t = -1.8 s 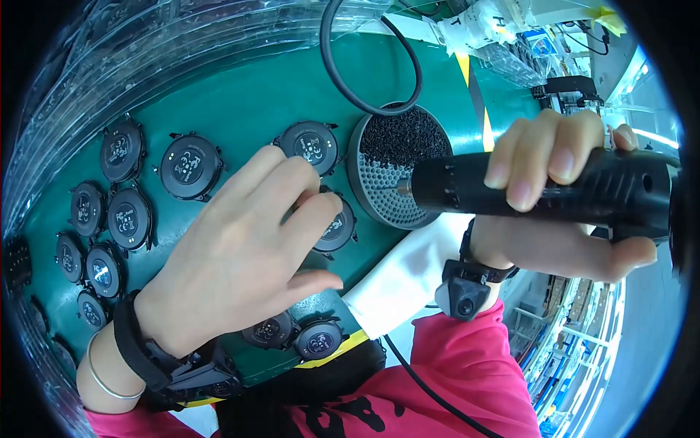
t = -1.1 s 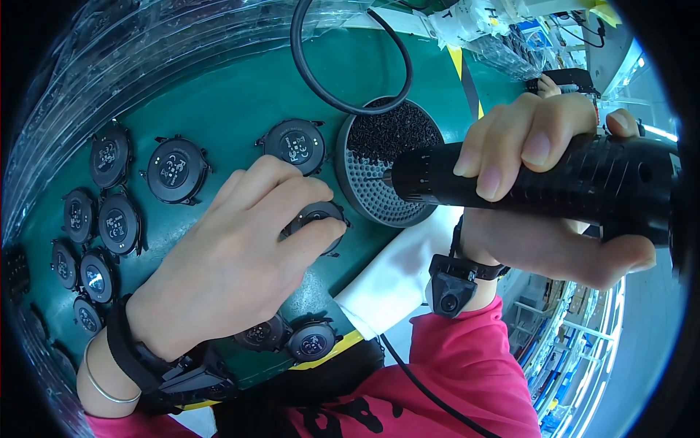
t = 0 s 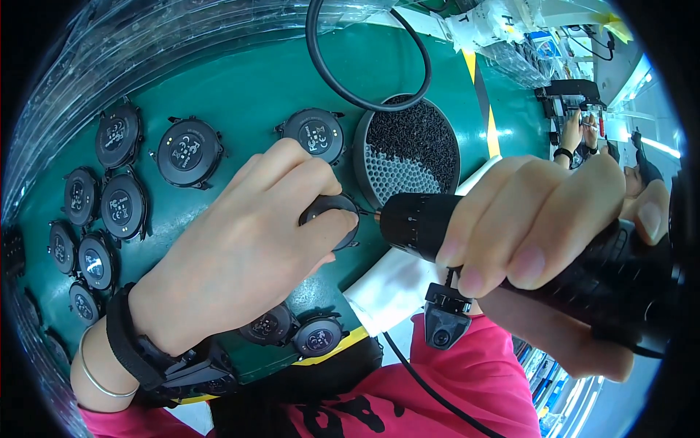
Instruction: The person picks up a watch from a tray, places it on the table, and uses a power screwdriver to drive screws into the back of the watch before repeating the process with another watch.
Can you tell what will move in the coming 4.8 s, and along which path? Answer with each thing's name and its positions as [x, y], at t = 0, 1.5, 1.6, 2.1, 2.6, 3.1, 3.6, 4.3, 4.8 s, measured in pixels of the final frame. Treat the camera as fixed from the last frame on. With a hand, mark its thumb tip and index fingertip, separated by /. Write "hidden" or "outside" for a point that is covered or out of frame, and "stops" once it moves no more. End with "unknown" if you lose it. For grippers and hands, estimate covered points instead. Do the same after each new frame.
black power screwdriver: [525, 250] [540, 228] [528, 220] [526, 245] [556, 173] [556, 170] [537, 218] [522, 228] [546, 169]
black watch case: [329, 222] [331, 219] [327, 217] [328, 216] [308, 143] [311, 130] stops
left hand: [309, 262]/[344, 222] [310, 269]/[350, 217] [308, 268]/[345, 215] [314, 268]/[347, 211] [291, 194]/[331, 129] [215, 295]/[227, 232] [308, 265]/[346, 233] [319, 262]/[349, 238] [317, 269]/[348, 220]
right hand: [605, 402]/[652, 143] [622, 366]/[649, 133] [614, 366]/[639, 132] [601, 368]/[651, 170] [633, 283]/[632, 120] [626, 297]/[630, 120] [640, 320]/[654, 148] [595, 367]/[638, 143] [631, 284]/[633, 119]

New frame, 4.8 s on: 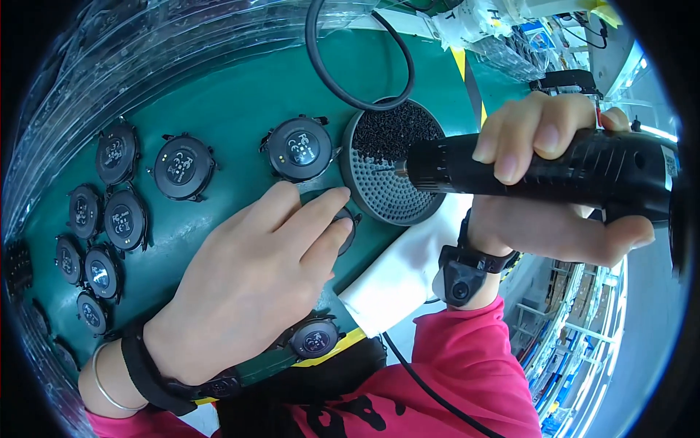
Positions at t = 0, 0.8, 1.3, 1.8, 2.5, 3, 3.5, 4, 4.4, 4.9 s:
black power screwdriver: [538, 170] [537, 161] [519, 188] [516, 188] [527, 144] [525, 146] [518, 175] [527, 181] [517, 195] [511, 182]
black watch case: [329, 224] [318, 216] [327, 205] [332, 198] [325, 198] [321, 197] [318, 196] [322, 196] [319, 192] [324, 196]
left hand: [311, 277]/[339, 228] [298, 270]/[329, 214] [305, 259]/[336, 203] [314, 253]/[347, 197] [296, 235]/[342, 191] [291, 232]/[335, 190] [297, 230]/[331, 189] [311, 236]/[336, 188] [319, 241]/[320, 213] [307, 239]/[320, 178]
right hand: [632, 288]/[629, 112] [642, 287]/[632, 104] [600, 343]/[599, 102] [595, 375]/[640, 101] [633, 292]/[605, 81] [631, 287]/[594, 62] [621, 324]/[618, 107] [624, 325]/[616, 98] [657, 284]/[614, 105] [616, 349]/[616, 94]

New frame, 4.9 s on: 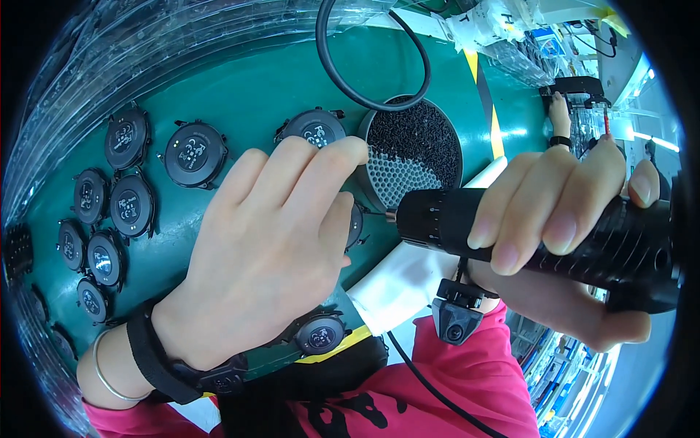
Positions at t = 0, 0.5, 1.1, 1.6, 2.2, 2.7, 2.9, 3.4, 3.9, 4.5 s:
black power screwdriver: [534, 233] [530, 243] [562, 198] [559, 187] [558, 193] [556, 193] [556, 195] [558, 228] [543, 238] [524, 258]
black watch case: [340, 223] [350, 219] [347, 225] [353, 223] [353, 223] [356, 222] stops
left hand: [322, 265]/[336, 207] [328, 263]/[347, 204] [323, 273]/[345, 216] [318, 264]/[353, 211] [325, 262]/[357, 208] unknown
right hand: [606, 388]/[650, 166] [602, 405]/[661, 150] [633, 333]/[644, 141] [632, 325]/[627, 116] [631, 335]/[623, 116] [632, 346]/[630, 138] [630, 346]/[622, 125] [634, 346]/[646, 163] [612, 361]/[641, 155] [537, 414]/[632, 222]

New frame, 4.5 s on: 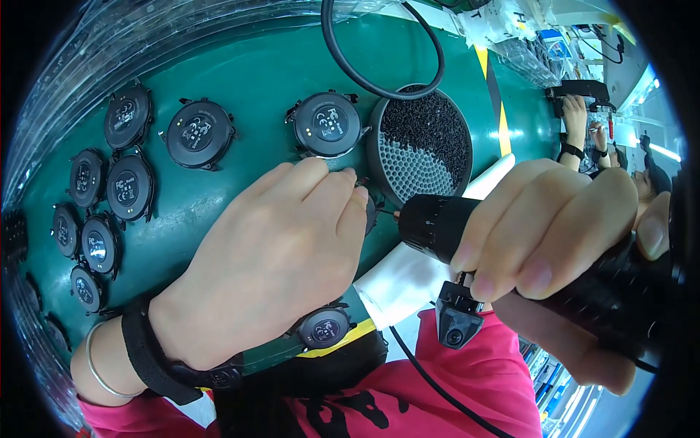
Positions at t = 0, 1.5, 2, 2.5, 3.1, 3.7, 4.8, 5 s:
black power screwdriver: [533, 257] [609, 197] [578, 183] [569, 179] [559, 153] [596, 150] [582, 134] [592, 141]
black watch case: [328, 124] hidden outside hidden hidden hidden hidden hidden
black watch case: [325, 327] [325, 327] [325, 327] [325, 327] [325, 327] [337, 267] [331, 262] [331, 262]
black watch case: hidden [265, 344] [265, 344] [265, 344] [265, 344] [262, 291] [253, 268] [253, 268]
black watch case: [199, 134] [199, 134] [199, 134] [199, 134] [199, 134] [199, 134] [273, 113] [351, 94]
black watch case: [128, 116] [128, 116] [128, 116] [128, 116] [128, 116] [128, 116] [197, 91] [266, 69]
black watch case: [130, 187] [130, 187] [130, 187] [130, 187] [130, 187] [130, 187] [222, 154] [300, 151]
black watch case: [86, 177] [86, 177] [86, 177] [86, 177] [86, 177] [86, 177] [131, 119] [133, 114]
black watch case: [100, 244] [100, 244] [100, 244] [100, 244] [100, 244] [100, 244] [170, 169] [232, 135]
black watch case: [86, 288] [86, 288] [86, 288] [86, 288] [86, 288] [86, 288] [72, 225] [79, 218]
black watch case: hidden hidden [99, 370] [99, 370] [99, 370] [99, 370] [131, 225] [155, 199]
black watch case: hidden [147, 411] [147, 411] [147, 411] [147, 411] [147, 411] [122, 271] [123, 248]
black watch case: hidden [216, 401] [216, 401] [216, 401] [216, 401] hidden [221, 327] hidden
left hand: [327, 260]/[354, 197] [329, 171]/[370, 93] outside unknown
right hand: [537, 425]/[653, 221] [612, 328]/[585, 131] [594, 271]/[535, 123] [576, 271]/[526, 130] [527, 270]/[499, 94] [593, 281]/[534, 43] [619, 244]/[529, 28] [594, 252]/[505, 36]

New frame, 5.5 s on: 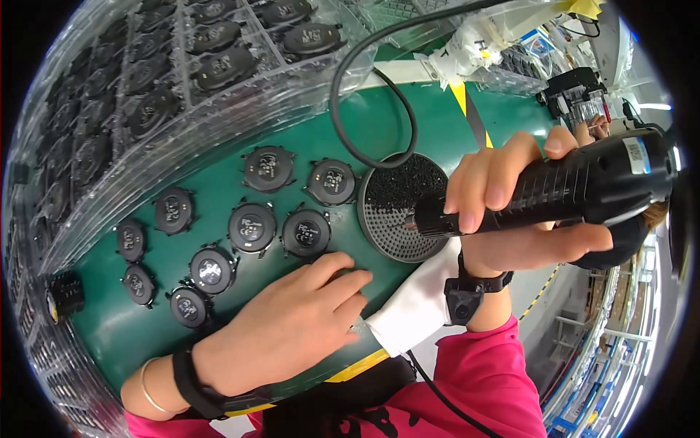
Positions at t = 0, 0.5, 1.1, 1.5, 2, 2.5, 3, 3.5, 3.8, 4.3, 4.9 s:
black power screwdriver: [552, 192] [499, 199] [492, 208] [489, 202] [520, 211] [467, 232] [422, 210] [499, 180] [534, 249] [466, 281] [442, 290]
left hand: [334, 331]/[358, 301] [334, 318]/[361, 280] [343, 307]/[361, 283] [348, 310]/[364, 286] [357, 294]/[361, 282] outside/[225, 0] unknown
right hand: [614, 268]/[551, 129] [608, 340]/[528, 113] [587, 324]/[530, 154] [595, 289]/[539, 137] [630, 261]/[563, 150] [591, 257]/[409, 174] [556, 236]/[342, 204] [596, 203]/[444, 125] [598, 336]/[543, 166] [537, 412]/[529, 248] [500, 434]/[464, 284]

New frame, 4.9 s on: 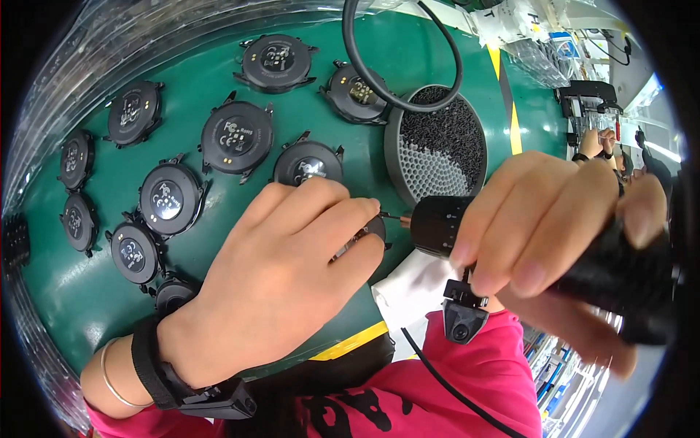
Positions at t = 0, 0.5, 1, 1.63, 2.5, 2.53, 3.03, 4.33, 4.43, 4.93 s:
black power screwdriver: [547, 252] [562, 177] [565, 223] [540, 249] [544, 251] [544, 251] [540, 252] [545, 224] [547, 220] [550, 199]
black watch case: [361, 235] [364, 222] [361, 224] [364, 224] [371, 221] [371, 221] [371, 221] [368, 217] [366, 217] hidden
left hand: [338, 278]/[364, 244] [331, 277]/[364, 224] [327, 276]/[366, 231] [330, 275]/[369, 232] [365, 274]/[361, 256] [364, 275]/[361, 257] [362, 279]/[358, 262] [339, 258]/[357, 234] [339, 262]/[357, 233] [341, 272]/[375, 229]
right hand: [571, 425]/[649, 232] [632, 341]/[637, 113] [614, 378]/[648, 231] [593, 399]/[643, 260] [661, 297]/[648, 186] [662, 296]/[649, 188] [644, 309]/[637, 188] [608, 358]/[641, 195] [618, 342]/[641, 183] [599, 363]/[634, 171]

